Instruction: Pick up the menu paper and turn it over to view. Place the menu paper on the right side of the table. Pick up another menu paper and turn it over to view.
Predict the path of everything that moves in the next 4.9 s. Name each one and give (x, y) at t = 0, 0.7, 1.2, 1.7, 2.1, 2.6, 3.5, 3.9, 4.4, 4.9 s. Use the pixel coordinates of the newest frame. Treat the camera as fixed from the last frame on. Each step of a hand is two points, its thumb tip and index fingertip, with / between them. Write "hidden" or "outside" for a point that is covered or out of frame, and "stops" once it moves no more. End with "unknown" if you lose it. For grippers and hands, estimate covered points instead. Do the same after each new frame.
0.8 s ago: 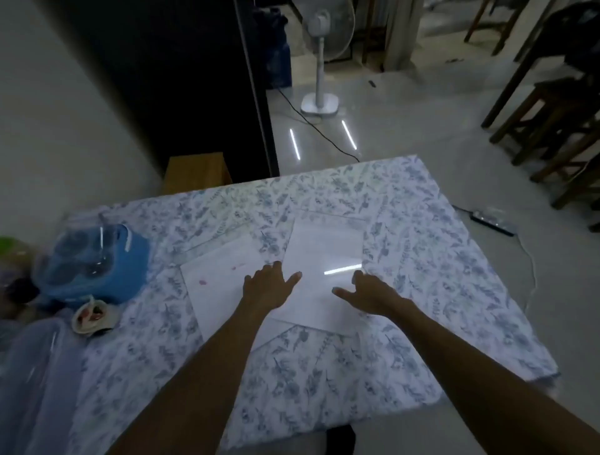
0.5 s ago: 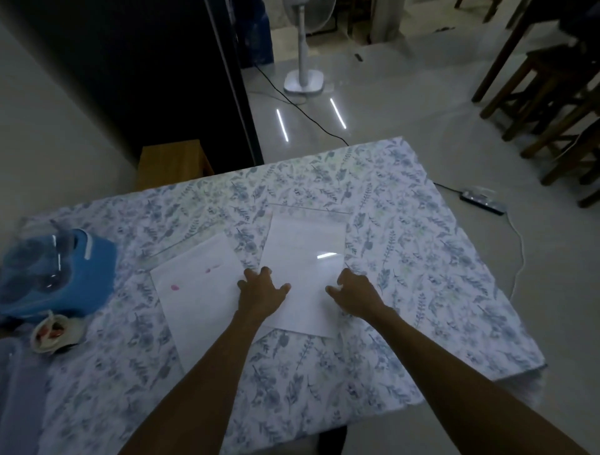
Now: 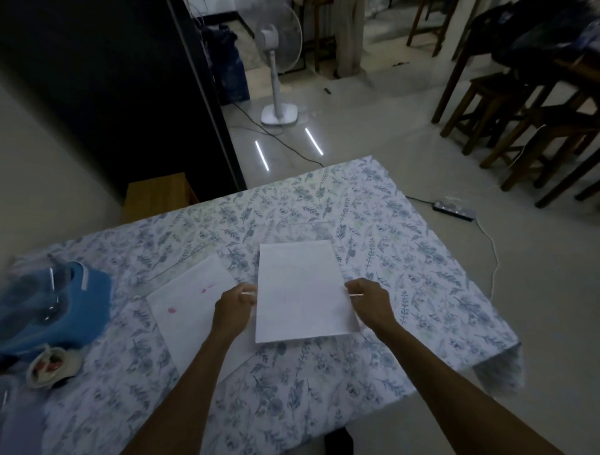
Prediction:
Thai food menu in clear stand: (302, 289) (304, 278) (306, 257) stops
Chinese food menu in clear stand: (197, 317) (197, 317) (197, 317) (197, 317) (197, 317) (205, 321) (165, 314) (169, 292) (170, 292) (159, 293)
left hand: (248, 301)/(259, 292) (265, 269)/(260, 264) (278, 293)/(273, 286) (255, 324)/(247, 313) (183, 370)/(172, 361) (202, 373)/(184, 371) (67, 329)/(67, 327) (74, 292)/(76, 299) (106, 309)/(84, 306) (222, 297)/(206, 298)
right hand: (355, 299)/(345, 289) (358, 259)/(358, 263) (349, 295)/(358, 302) (323, 320)/(331, 314) (224, 346)/(236, 333) (245, 341)/(258, 323) (179, 271)/(196, 268) (180, 242)/(200, 239) (197, 240)/(205, 229) (280, 265)/(283, 268)

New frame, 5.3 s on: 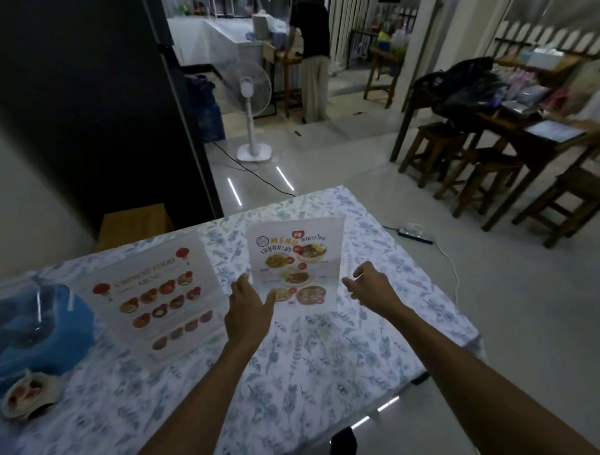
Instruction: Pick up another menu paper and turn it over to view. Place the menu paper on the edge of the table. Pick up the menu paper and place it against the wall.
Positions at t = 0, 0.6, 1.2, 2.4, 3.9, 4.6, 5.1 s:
Thai food menu in clear stand: (296, 268) (302, 247) (331, 169) (321, 161) (314, 162) (314, 162) hidden
Chinese food menu in clear stand: (157, 305) (157, 305) (157, 305) (157, 305) (157, 305) (129, 246) outside
left hand: (275, 290)/(245, 277) (279, 262)/(266, 253) (313, 182)/(305, 180) (307, 180)/(296, 183) (127, 353)/(115, 364) (96, 273)/(84, 270) outside
right hand: (343, 279)/(354, 277) (336, 261)/(332, 253) (356, 182)/(355, 180) (347, 182)/(350, 175) (221, 312)/(229, 293) (191, 246)/(190, 245) (57, 223)/(63, 224)

